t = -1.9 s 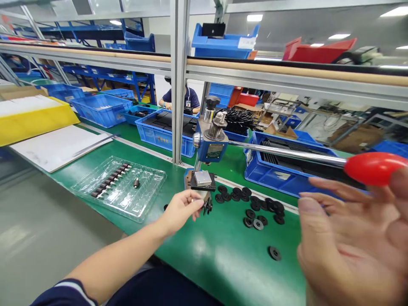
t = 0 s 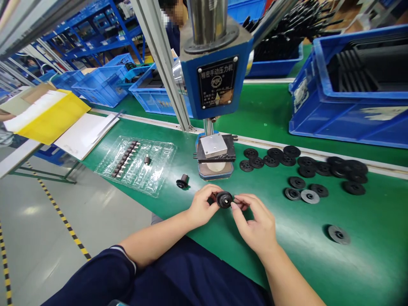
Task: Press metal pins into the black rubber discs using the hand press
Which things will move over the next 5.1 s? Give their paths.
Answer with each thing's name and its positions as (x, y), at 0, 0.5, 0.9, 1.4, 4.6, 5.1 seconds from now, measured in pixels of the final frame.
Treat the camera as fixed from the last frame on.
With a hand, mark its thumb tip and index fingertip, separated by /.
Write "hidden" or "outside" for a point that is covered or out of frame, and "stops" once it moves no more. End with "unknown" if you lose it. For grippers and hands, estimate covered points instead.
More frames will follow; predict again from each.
black disc and pin assembly: (224, 200) (225, 200) (222, 200) (222, 200) (178, 157) (178, 157)
left hand: (224, 201)/(225, 195) (222, 200)/(225, 196) (224, 201)/(220, 194) (223, 202)/(218, 195) (137, 145)/(134, 142) (149, 152)/(147, 149)
right hand: (234, 205)/(235, 198) (233, 206)/(233, 206) (234, 205)/(232, 205) (225, 209)/(228, 196) unknown

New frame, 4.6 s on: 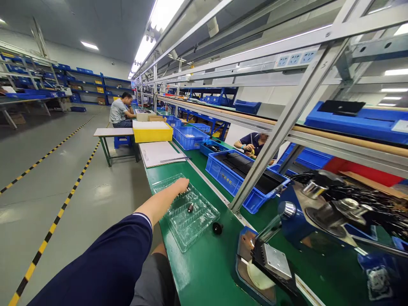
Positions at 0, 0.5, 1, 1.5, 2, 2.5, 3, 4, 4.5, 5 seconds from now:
metal pin with dark body: (191, 208) (191, 209) (202, 206) outside outside outside outside outside outside outside
left hand: (188, 189)/(188, 185) (195, 204)/(194, 199) (203, 212)/(203, 206) outside outside outside outside outside outside outside

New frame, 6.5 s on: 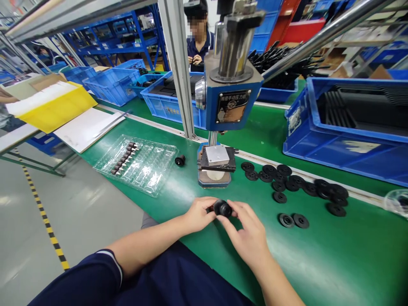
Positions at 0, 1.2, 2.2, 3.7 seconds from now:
metal pin with dark body: (218, 208) (219, 212) (217, 210) (210, 146)
black rubber disc: (225, 209) (222, 213) (220, 211) (215, 150)
black rubber disc: (221, 208) (220, 211) (218, 210) (214, 148)
left hand: (222, 213)/(226, 207) (221, 213)/(228, 209) (218, 212)/(226, 208) (219, 150)/(217, 142)
right hand: (223, 216)/(227, 201) (219, 219)/(224, 206) (218, 216)/(221, 205) (240, 199)/(236, 197)

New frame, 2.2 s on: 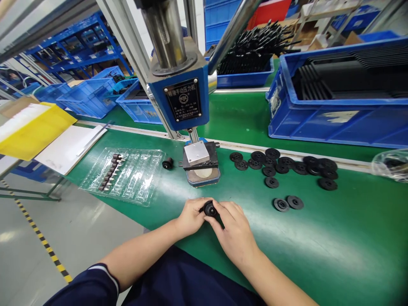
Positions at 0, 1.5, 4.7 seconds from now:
steel press lever with red knob: (231, 32) (231, 32) (280, 132)
metal pin with dark body: (209, 209) (182, 146) (189, 142)
black rubber disc: (211, 209) (186, 150) (191, 146)
black rubber disc: (210, 208) (186, 147) (191, 144)
left hand: (211, 210)/(218, 205) (191, 149)/(189, 141) (201, 146)/(197, 143)
right hand: (210, 216)/(211, 203) (230, 193)/(228, 191) (305, 185)/(311, 171)

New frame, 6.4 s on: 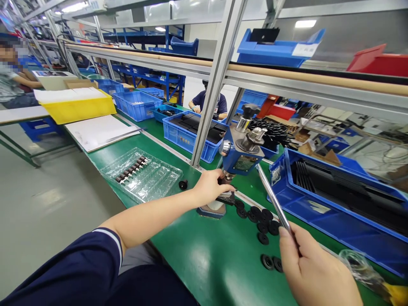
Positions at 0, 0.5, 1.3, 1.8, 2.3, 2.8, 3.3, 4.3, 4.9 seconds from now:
steel press lever with red knob: (274, 201) (271, 202) (271, 204) (271, 205) (272, 138) stops
metal pin with dark body: (224, 179) (224, 180) (223, 180) (224, 180) (215, 225) (215, 243) (216, 240) (215, 239) (218, 235)
black rubber disc: hidden hidden hidden hidden (224, 233) (217, 244) (216, 240) (215, 239) (221, 236)
black rubber disc: hidden hidden hidden hidden (222, 232) (216, 243) (216, 240) (215, 239) (220, 236)
left hand: (236, 189)/(224, 184) (236, 188)/(224, 184) (237, 188)/(224, 184) (238, 187)/(225, 183) (228, 239)/(220, 228) (210, 243)/(216, 240) (212, 240)/(217, 238) (210, 238)/(216, 235) (215, 238)/(222, 236)
right hand: (281, 233)/(281, 230) (275, 230)/(274, 228) (274, 230)/(275, 231) (277, 230)/(282, 222) (242, 245)/(248, 224) (209, 248)/(216, 233) (209, 251)/(221, 230) (232, 246)/(227, 242) (236, 240)/(233, 238)

